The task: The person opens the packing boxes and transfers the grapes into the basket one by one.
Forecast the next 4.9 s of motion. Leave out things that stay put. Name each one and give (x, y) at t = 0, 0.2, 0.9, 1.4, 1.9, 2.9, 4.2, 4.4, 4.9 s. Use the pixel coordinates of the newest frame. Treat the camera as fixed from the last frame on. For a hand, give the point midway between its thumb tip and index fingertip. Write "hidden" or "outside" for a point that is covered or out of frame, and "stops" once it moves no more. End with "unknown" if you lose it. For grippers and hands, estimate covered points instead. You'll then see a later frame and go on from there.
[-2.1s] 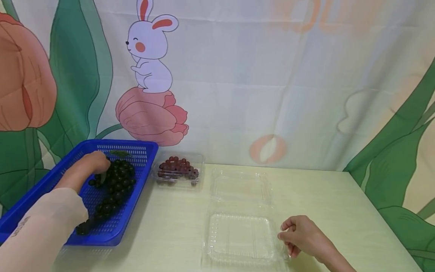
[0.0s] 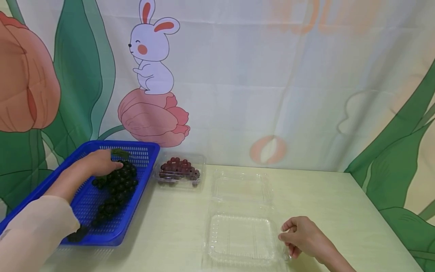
left hand: (123, 156) (126, 156) (135, 164) (139, 170) (138, 178) (137, 198) (137, 210) stops

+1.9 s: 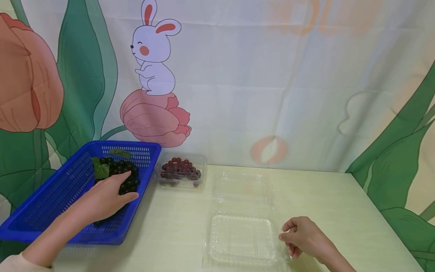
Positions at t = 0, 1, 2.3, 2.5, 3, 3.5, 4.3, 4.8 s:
empty open clear clamshell box: (243, 217) (243, 217) (243, 217) (244, 219) (248, 220) (258, 219) (273, 221) (287, 220)
left hand: (140, 178) (139, 198) (138, 209) stops
right hand: (269, 225) (270, 226) (271, 226) (272, 226) (276, 224) (288, 222) (305, 223) (317, 224)

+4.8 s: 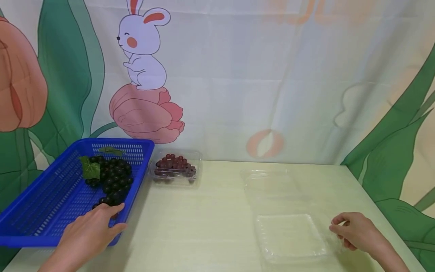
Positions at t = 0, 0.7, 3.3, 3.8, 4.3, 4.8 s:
empty open clear clamshell box: (283, 215) (296, 213) hidden (336, 206) stops
right hand: (313, 217) (325, 216) unknown

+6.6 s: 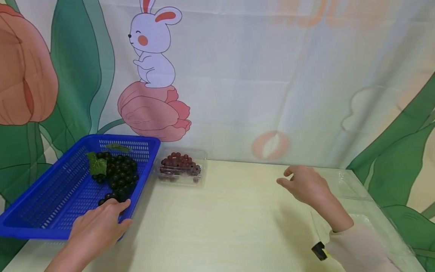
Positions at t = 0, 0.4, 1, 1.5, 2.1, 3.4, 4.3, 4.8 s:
right hand: (269, 175) (253, 174) (240, 172) (227, 169) (215, 168) (203, 168) stops

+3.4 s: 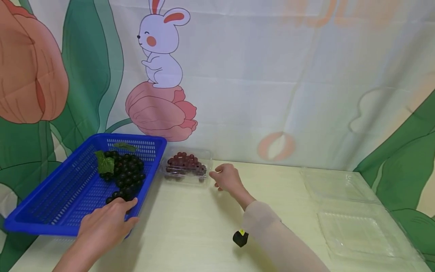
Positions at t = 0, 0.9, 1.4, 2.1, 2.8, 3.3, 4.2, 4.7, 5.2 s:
clear box of red grapes: (186, 166) (186, 167) (187, 167) (192, 169) (198, 170) (203, 171) (211, 172) (217, 174) (223, 174)
right hand: (209, 168) (203, 168) (205, 167) (210, 170) (216, 171) (221, 171) (228, 173) (234, 174) (239, 175)

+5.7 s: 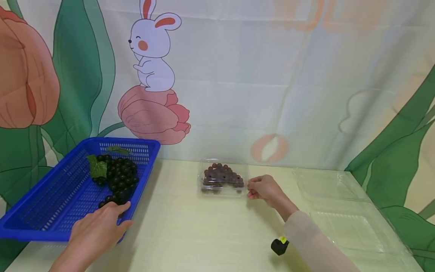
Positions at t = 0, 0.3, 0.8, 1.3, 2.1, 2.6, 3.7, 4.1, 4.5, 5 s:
clear box of red grapes: (223, 178) (226, 178) (233, 179) stops
left hand: (138, 206) (138, 206) (138, 207) (138, 206) (139, 203) (139, 199) (188, 173) (196, 171) (197, 170) (200, 173)
right hand: (239, 178) (242, 179) (248, 179) stops

